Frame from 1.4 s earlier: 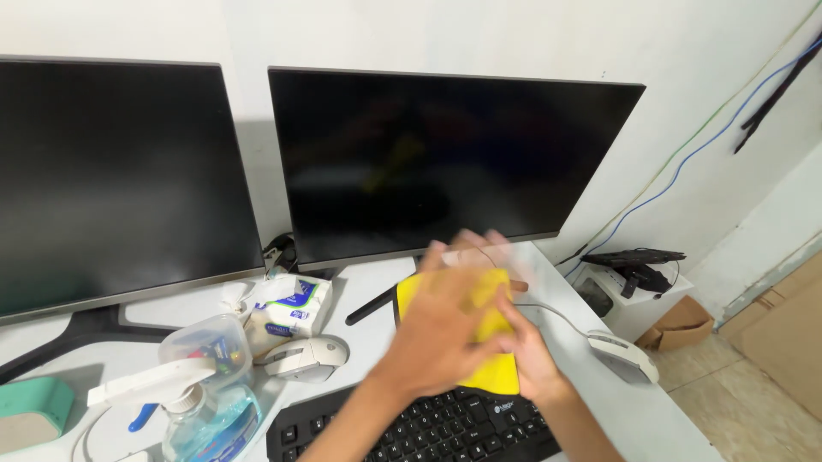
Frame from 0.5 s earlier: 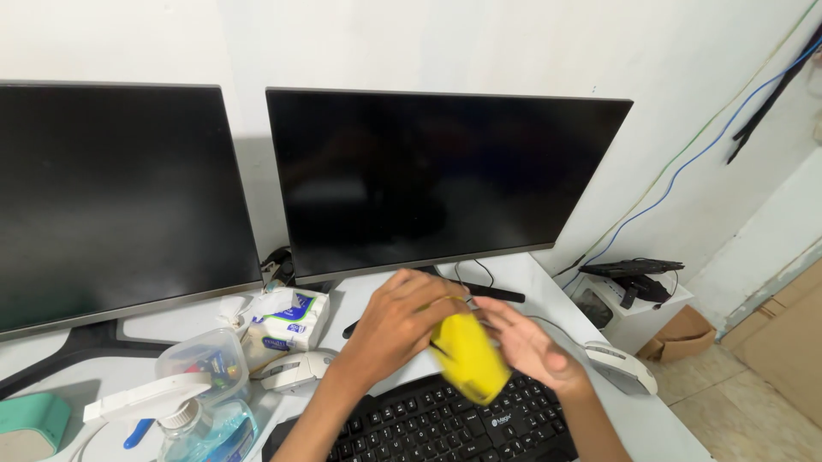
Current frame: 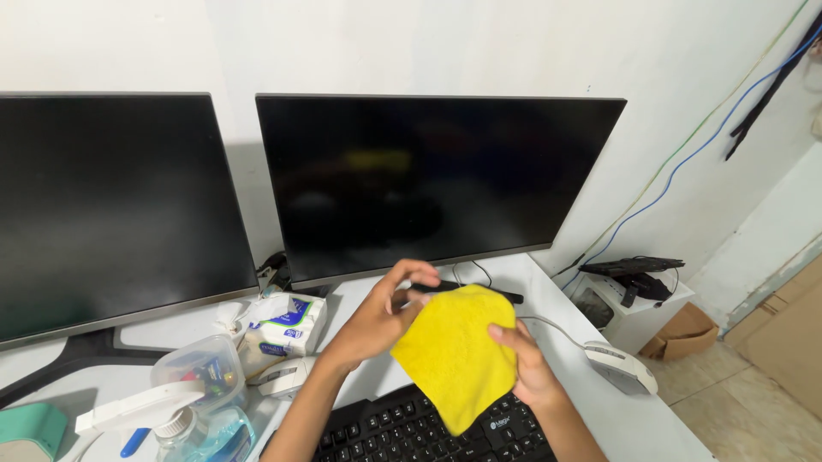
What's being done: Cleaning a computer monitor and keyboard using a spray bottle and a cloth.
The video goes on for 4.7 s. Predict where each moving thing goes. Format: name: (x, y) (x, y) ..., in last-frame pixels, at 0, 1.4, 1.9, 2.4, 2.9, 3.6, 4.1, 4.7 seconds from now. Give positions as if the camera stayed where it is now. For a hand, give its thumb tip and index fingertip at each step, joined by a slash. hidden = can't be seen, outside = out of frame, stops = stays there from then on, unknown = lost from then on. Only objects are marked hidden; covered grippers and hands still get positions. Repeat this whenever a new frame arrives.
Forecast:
yellow cloth with black trim: (459, 353) (386, 133) (362, 286) (390, 425) outside outside outside outside
spray bottle of blue cleaner: (193, 431) (193, 431) (193, 431) (193, 431) (193, 431) (206, 450) outside outside
left hand: (426, 300)/(435, 281) (251, 235)/(276, 207) (242, 228)/(272, 197) (291, 308)/(292, 264) outside outside outside outside
right hand: (491, 329)/(469, 306) (336, 163)/(347, 110) (358, 315)/(334, 296) (395, 357)/(381, 352) (237, 457)/(233, 418) (153, 427)/(140, 395) outside outside

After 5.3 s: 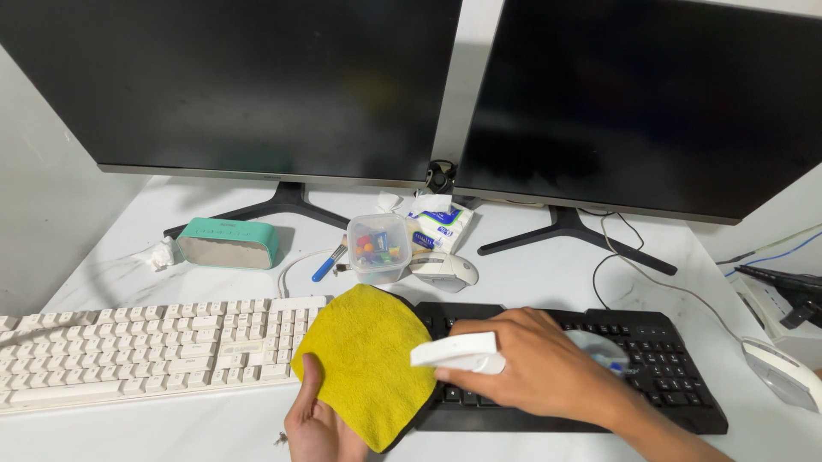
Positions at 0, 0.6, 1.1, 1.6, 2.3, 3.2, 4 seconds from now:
yellow cloth with black trim: (367, 362) (358, 361) (241, 358) (303, 305) (645, 304) (789, 79) (508, 192)
spray bottle of blue cleaner: (527, 357) (486, 317) (405, 280) (390, 300) (326, 266) stops
left hand: (306, 356)/(340, 324) (296, 359)/(327, 323) (201, 367)/(216, 332) (303, 335)/(309, 297) (707, 264)/(679, 243) (489, 125)/(465, 109) (460, 125)/(468, 117)
right hand: (447, 381)/(444, 360) (417, 332)/(413, 315) (370, 247)/(359, 237) (362, 310)/(362, 247) (755, 267)/(636, 250) (735, 104)/(797, 66) (510, 215)/(484, 185)

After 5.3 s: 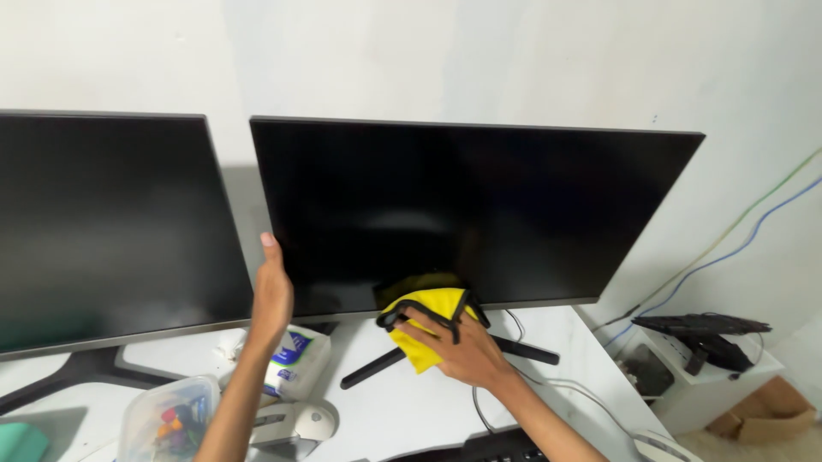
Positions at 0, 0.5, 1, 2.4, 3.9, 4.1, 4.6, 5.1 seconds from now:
yellow cloth with black trim: (428, 321) (560, 334) (627, 359) (390, 188) (294, 221) (281, 191) (416, 148) (361, 161)
left hand: (265, 244)/(279, 284) (255, 242)/(265, 285) (261, 246)/(281, 248) (261, 262)/(273, 249) (227, 265)/(272, 248) (237, 261)/(293, 257) (248, 258)/(284, 255) (240, 256)/(283, 254)
right hand: (444, 349)/(403, 324) (599, 322)/(563, 300) (687, 367)/(652, 334) (377, 237)/(370, 189) (322, 241)/(256, 225) (310, 211)/(244, 190) (404, 195)/(399, 143) (364, 216)/(336, 164)

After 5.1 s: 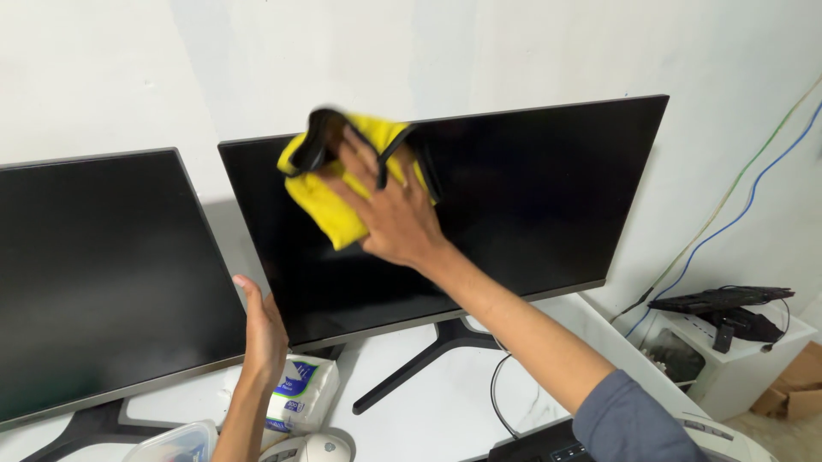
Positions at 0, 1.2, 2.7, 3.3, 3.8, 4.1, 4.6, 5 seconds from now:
yellow cloth with black trim: (349, 173) (290, 252) (398, 327) (413, 323) (401, 317) (452, 266) (494, 157) (351, 266)
left hand: (242, 283)/(287, 279) (213, 287)/(285, 266) (240, 276)/(289, 266) (248, 277)/(293, 270) (257, 273)/(298, 267) (256, 273)/(297, 269) (259, 274)/(294, 271) (247, 270)/(300, 266)
right hand: (360, 227)/(325, 179) (318, 282)/(260, 261) (415, 338)/(377, 333) (433, 337)/(395, 331) (419, 315)/(385, 317) (468, 276)/(455, 261) (471, 198)/(482, 143) (371, 294)/(340, 267)

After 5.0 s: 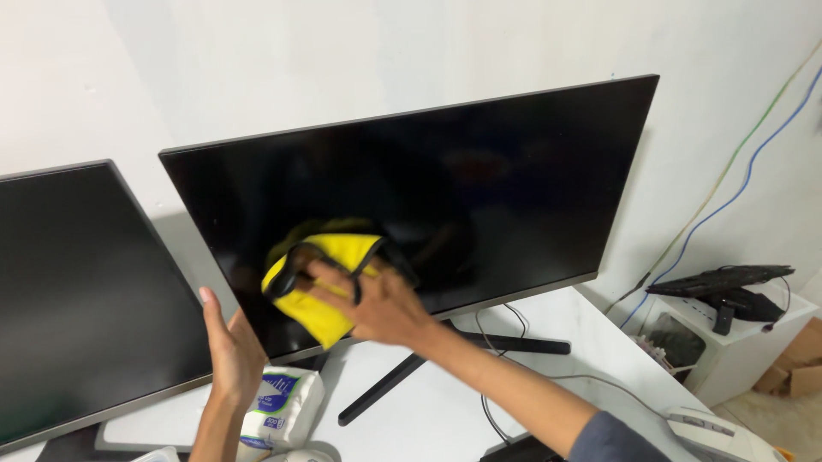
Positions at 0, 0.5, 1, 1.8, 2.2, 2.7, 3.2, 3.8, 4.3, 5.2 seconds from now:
yellow cloth with black trim: (324, 280) (363, 334) (487, 316) (434, 317) (501, 302) (385, 329) (493, 302) (562, 193) (408, 267) (592, 255)
right hand: (348, 308)/(311, 282) (395, 341)/(375, 334) (495, 329)/(469, 320) (438, 322)/(437, 326) (506, 308)/(500, 311) (393, 329)/(388, 334) (506, 307)/(485, 304) (559, 192)/(585, 149) (410, 269)/(394, 250) (581, 247)/(619, 227)

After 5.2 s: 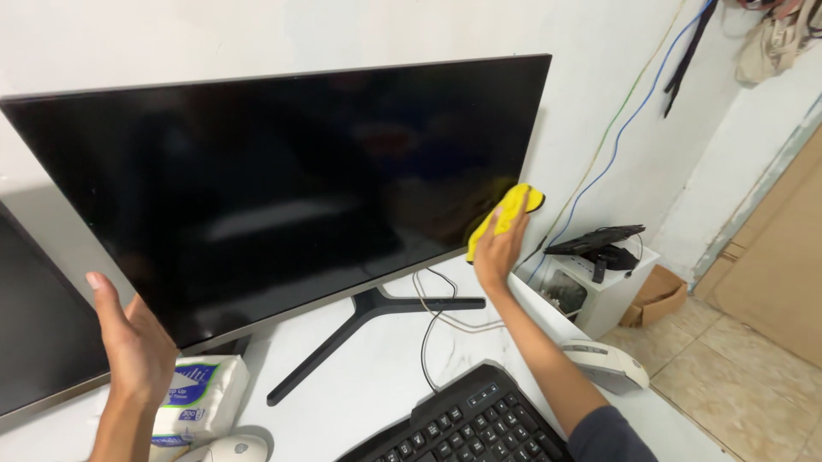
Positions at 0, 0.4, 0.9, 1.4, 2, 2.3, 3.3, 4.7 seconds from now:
yellow cloth with black trim: (505, 218) (418, 245) (474, 247) (483, 242) (320, 255) (231, 331) (500, 191) (505, 136)
left hand: (96, 284)/(170, 264) (92, 284)/(165, 265) (96, 282)/(174, 263) (99, 284)/(174, 265) (101, 285)/(175, 265) (99, 285)/(180, 265) (112, 281)/(178, 270) (115, 281)/(181, 266)
right hand: (495, 211)/(526, 192) (427, 264)/(423, 226) (473, 261)/(475, 237) (482, 241)/(505, 226) (341, 275)/(317, 240) (261, 323)/(203, 325) (481, 197)/(512, 169) (509, 164)/(493, 122)

